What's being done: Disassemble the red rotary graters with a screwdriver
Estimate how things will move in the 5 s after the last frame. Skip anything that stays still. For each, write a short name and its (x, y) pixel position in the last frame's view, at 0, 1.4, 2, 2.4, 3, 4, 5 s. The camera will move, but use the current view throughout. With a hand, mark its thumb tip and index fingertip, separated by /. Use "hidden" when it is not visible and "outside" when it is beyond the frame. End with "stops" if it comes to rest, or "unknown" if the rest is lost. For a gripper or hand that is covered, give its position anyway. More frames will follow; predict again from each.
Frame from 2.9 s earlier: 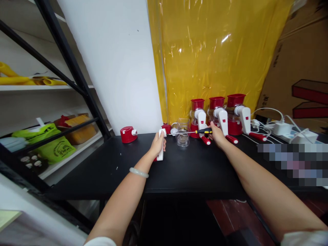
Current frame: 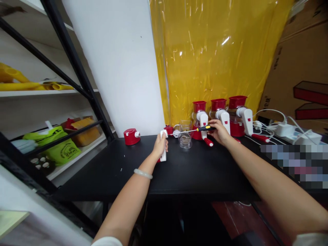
black and yellow screwdriver: (197, 130) (201, 135) (201, 134) (204, 132) (203, 133) stops
right hand: (208, 122)/(210, 122) (214, 131)/(214, 132) (212, 128)/(214, 132) (217, 125)/(218, 130) (216, 125)/(217, 132) (217, 124)/(219, 131) (214, 129)/(215, 129)

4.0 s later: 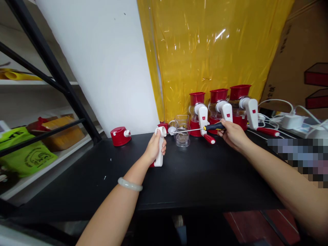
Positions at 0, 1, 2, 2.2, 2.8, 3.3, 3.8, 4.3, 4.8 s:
right hand: (220, 118)/(222, 126) (217, 124)/(217, 124) (217, 127)/(217, 123) (217, 121)/(214, 127) (215, 124)/(214, 126) (217, 122)/(214, 127) (215, 123)/(214, 126) (217, 121)/(214, 129) (220, 123)/(218, 125)

